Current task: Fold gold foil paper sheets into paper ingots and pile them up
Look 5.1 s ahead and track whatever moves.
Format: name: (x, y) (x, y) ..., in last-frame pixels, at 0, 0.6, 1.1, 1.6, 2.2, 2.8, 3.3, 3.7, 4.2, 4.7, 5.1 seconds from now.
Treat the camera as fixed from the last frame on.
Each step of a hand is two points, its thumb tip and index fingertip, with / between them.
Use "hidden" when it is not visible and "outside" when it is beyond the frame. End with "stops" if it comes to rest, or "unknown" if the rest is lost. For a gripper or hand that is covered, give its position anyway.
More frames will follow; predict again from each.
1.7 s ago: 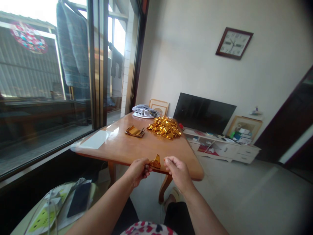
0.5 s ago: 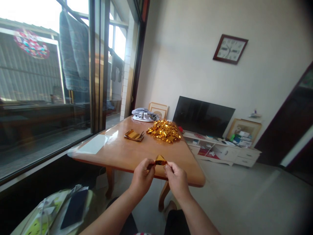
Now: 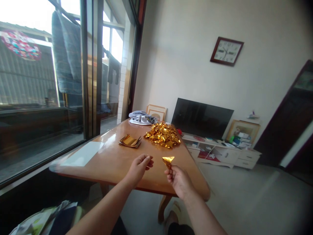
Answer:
gold foil paper ingot: (168, 161) (166, 148) (161, 147) (158, 142) (157, 142) (157, 144) (158, 146) (157, 147) (160, 140) (160, 133) hidden
left hand: (152, 157)/(153, 160) (160, 141)/(162, 155) (158, 144)/(160, 152) (155, 143)/(157, 148) (154, 144)/(157, 148) (154, 146)/(154, 142) (155, 144)/(156, 144) (154, 144)/(155, 144) (149, 140)/(149, 141) (143, 138)/(143, 140) (142, 138)/(143, 140)
right hand: (171, 166)/(169, 168) (168, 154)/(166, 156) (165, 149)/(163, 151) (162, 142)/(162, 146) (161, 141)/(162, 146) (163, 144)/(164, 150) (162, 146)/(164, 151) (162, 147)/(162, 151) (163, 141)/(163, 145) (161, 129)/(160, 130) unknown

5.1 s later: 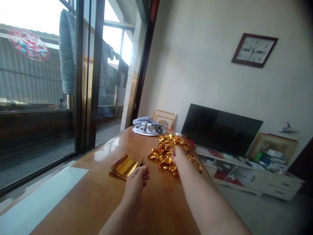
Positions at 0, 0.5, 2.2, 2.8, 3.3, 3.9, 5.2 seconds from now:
white-backed gold foil sheet: (126, 166) (126, 166) (126, 166) (128, 165) (131, 164) (132, 157) (172, 200)
left hand: (147, 168)/(148, 168) (147, 167)/(147, 168) (139, 173)/(135, 181) (138, 171)/(135, 177) (135, 171)/(134, 172) (132, 164)/(130, 164) (176, 230)/(173, 208)

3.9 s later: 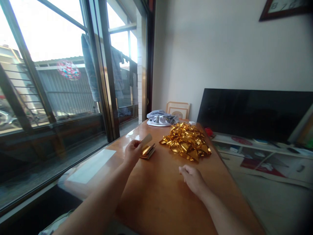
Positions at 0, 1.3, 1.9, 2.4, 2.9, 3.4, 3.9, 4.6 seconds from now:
white-backed gold foil sheet: (144, 141) (178, 172) (181, 173) (179, 172) stops
left hand: (143, 145)/(142, 145) (177, 189)/(176, 175) (171, 183)/(174, 183) (172, 182)/(173, 183) (173, 176)/(172, 181) (173, 174)/(170, 179) stops
right hand: (181, 168)/(183, 176) (185, 173)/(183, 169) (189, 172)/(189, 175) (188, 187)/(188, 187) unknown

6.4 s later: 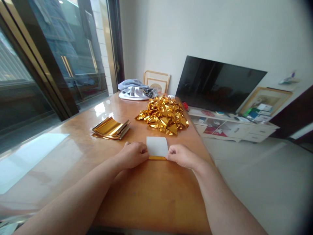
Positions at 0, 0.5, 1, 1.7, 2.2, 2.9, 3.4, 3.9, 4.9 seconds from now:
left hand: (148, 154)/(144, 158) (148, 156)/(146, 158) (148, 156)/(145, 158) (149, 156)/(151, 155) (155, 160)/(162, 160) (152, 160)/(161, 160) (154, 159)/(162, 160) (156, 159)/(163, 160) (150, 157)/(156, 158)
right hand: (169, 158)/(170, 159) (168, 158)/(170, 159) (168, 158)/(169, 159) (168, 158)/(170, 159) (170, 156)/(175, 157) (162, 152)/(163, 155) (167, 155)/(167, 154) (175, 151)/(174, 151) (165, 168)/(155, 159)

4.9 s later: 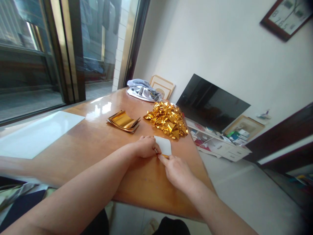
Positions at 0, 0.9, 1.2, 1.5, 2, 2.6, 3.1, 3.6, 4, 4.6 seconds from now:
left hand: (157, 153)/(161, 155) (154, 153)/(157, 154) (153, 154)/(156, 155) (153, 154)/(156, 155) (152, 152)/(155, 153) (153, 152)/(155, 153) (153, 153)/(155, 154) (153, 152)/(155, 154) (156, 153)/(155, 153) (158, 151)/(154, 151)
right hand: (169, 165)/(160, 156) (165, 163)/(159, 161) (163, 166)/(157, 160) (162, 166)/(156, 159) (159, 165)/(156, 159) (163, 165)/(158, 160) (173, 165)/(166, 160) (180, 162)/(176, 163) (170, 154)/(170, 156) (166, 156)/(166, 156)

